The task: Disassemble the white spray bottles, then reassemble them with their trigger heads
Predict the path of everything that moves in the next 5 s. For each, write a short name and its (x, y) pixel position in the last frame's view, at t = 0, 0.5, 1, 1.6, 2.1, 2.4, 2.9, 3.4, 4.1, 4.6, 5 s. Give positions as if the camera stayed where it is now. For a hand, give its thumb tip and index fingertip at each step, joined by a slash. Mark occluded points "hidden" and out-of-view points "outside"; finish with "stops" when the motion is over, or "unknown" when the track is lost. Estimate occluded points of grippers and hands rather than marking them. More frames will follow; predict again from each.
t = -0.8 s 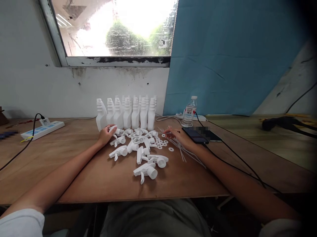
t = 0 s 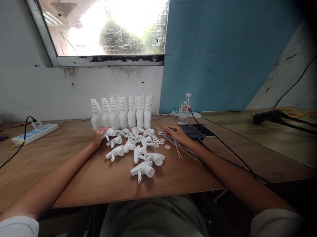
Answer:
white trigger head: (105, 133) (106, 133) (106, 134) (103, 140) stops
white trigger head: (143, 170) (143, 170) (143, 170) (143, 170) (143, 170) (146, 171) (146, 161) stops
small white ring gasket: (167, 147) (167, 147) (167, 147) (167, 147) (167, 147) (168, 147) (156, 145) (147, 157) hidden hidden hidden
left hand: (108, 127)/(111, 129) (110, 129)/(111, 129) (109, 129)/(111, 129) (121, 133)/(124, 134) (142, 192)/(153, 167) (146, 175)/(154, 166) (145, 164)/(148, 155) (143, 165)/(144, 156) (143, 164)/(144, 160) stops
right hand: (165, 128)/(165, 133) (165, 128)/(165, 134) (175, 124)/(175, 127) (181, 131)/(181, 135) (170, 132)/(170, 135) (168, 150)/(165, 147) (156, 143)/(154, 144) (153, 157)/(147, 158) (151, 159)/(148, 159) (151, 161)/(148, 162) (150, 163)/(148, 163)

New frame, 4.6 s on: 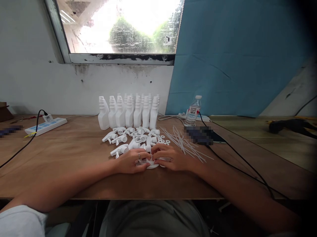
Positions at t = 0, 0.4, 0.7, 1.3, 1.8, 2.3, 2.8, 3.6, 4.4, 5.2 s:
thin translucent dip tube: hidden hidden hidden hidden hidden (171, 123) (174, 124) (183, 131) (171, 123) (144, 129)
left hand: (148, 165)/(150, 162) (149, 166)/(150, 162) (149, 166)/(150, 164) (148, 169)/(148, 161) (150, 168)/(153, 162) (151, 168)/(155, 155) (152, 169)/(155, 157) (152, 168)/(155, 163) (146, 152)/(148, 147) (98, 123)/(94, 118)
right hand: (156, 162)/(153, 163) (155, 164)/(153, 164) (155, 163)/(153, 164) (157, 164)/(150, 162) (179, 138)/(184, 141) (171, 129)/(175, 133) (159, 151)/(158, 154) (155, 156)/(157, 160) (153, 156)/(155, 159) (157, 158)/(151, 144)

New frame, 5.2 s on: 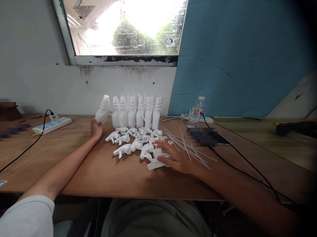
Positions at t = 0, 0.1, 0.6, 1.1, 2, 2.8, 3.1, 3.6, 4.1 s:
white trigger head: (158, 161) (161, 161) (163, 162) (186, 141) (231, 86) (160, 107) (156, 108) (151, 109) (151, 109)
white spray bottle: (103, 111) (103, 110) (112, 114) (106, 105) (144, 115) (150, 147) (147, 147) (144, 148) (145, 148)
thin translucent dip tube: (147, 129) (140, 123) (138, 130) (149, 123) (187, 96) hidden hidden hidden hidden
left hand: (101, 123)/(98, 118) (101, 121)/(97, 115) (105, 120)/(104, 113) (96, 112)/(94, 101) (127, 128)/(126, 118) (141, 144)/(141, 133) (149, 104)/(149, 94) (148, 109)/(151, 103) (149, 109)/(150, 103)
right hand: (159, 158)/(153, 144) (160, 157)/(153, 143) (160, 156)/(153, 145) (183, 133)/(174, 131) (213, 97)/(203, 97) (163, 121)/(155, 120) (155, 123)/(146, 121) (152, 119)/(147, 119) (149, 121)/(148, 115)

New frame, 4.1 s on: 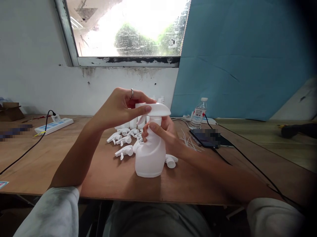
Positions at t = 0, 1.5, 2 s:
left hand: (153, 111)/(154, 104) (154, 111)/(155, 107) (139, 92)/(140, 96)
right hand: (154, 122)/(152, 117) (149, 123)/(148, 128) (151, 135)/(143, 131)

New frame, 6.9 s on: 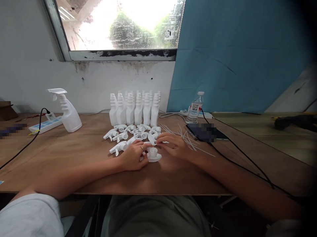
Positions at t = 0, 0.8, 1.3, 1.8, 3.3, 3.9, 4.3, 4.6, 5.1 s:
small white ring gasket: (156, 144) (154, 151) hidden hidden hidden hidden hidden hidden hidden
thin translucent dip tube: hidden hidden hidden hidden hidden (167, 123) (167, 120) (173, 121) (165, 123)
left hand: (146, 156)/(155, 148) (151, 164)/(154, 154) (153, 162)/(154, 155) (151, 160)/(151, 156) (152, 162)/(155, 152) (152, 162)/(155, 151) (152, 162)/(155, 152) (152, 162)/(155, 153) (152, 162)/(154, 149)
right hand: (161, 143)/(157, 144) (157, 159)/(156, 156) (156, 159)/(154, 154) (153, 157)/(149, 153) (176, 143)/(181, 144) (168, 130)/(168, 129) (156, 147)/(157, 146) (157, 145)/(158, 146) (156, 146)/(156, 150)

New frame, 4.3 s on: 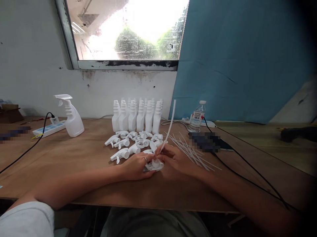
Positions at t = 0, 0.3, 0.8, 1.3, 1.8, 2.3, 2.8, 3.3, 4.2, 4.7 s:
white trigger head: (155, 165) (155, 165) (155, 165) (154, 166) (154, 164) (154, 163) (155, 164) (160, 155) (251, 44) (241, 50)
white spray bottle: (116, 117) (116, 117) (116, 117) (116, 117) (116, 117) (116, 117) (116, 117) (117, 117) (120, 104) (123, 105)
thin translucent dip tube: (170, 128) (176, 130) (167, 131) (167, 136) (153, 140) (148, 131) (143, 122) (163, 115) (179, 76) (174, 87)
left hand: (154, 172)/(157, 161) (154, 172)/(157, 162) (154, 172)/(156, 158) (152, 172)/(155, 161) (152, 170)/(154, 156) (153, 170)/(154, 156) (152, 171)/(147, 160) (121, 117)/(114, 112) (111, 112)/(112, 103) (112, 113)/(115, 104)
right hand: (158, 156)/(159, 155) (160, 154)/(160, 155) (158, 155)/(159, 159) (157, 157)/(160, 162) (165, 154)/(162, 153) (159, 171)/(152, 154) (158, 169)/(151, 155) (167, 158)/(163, 145) (248, 55)/(214, 69) (240, 60)/(213, 75)

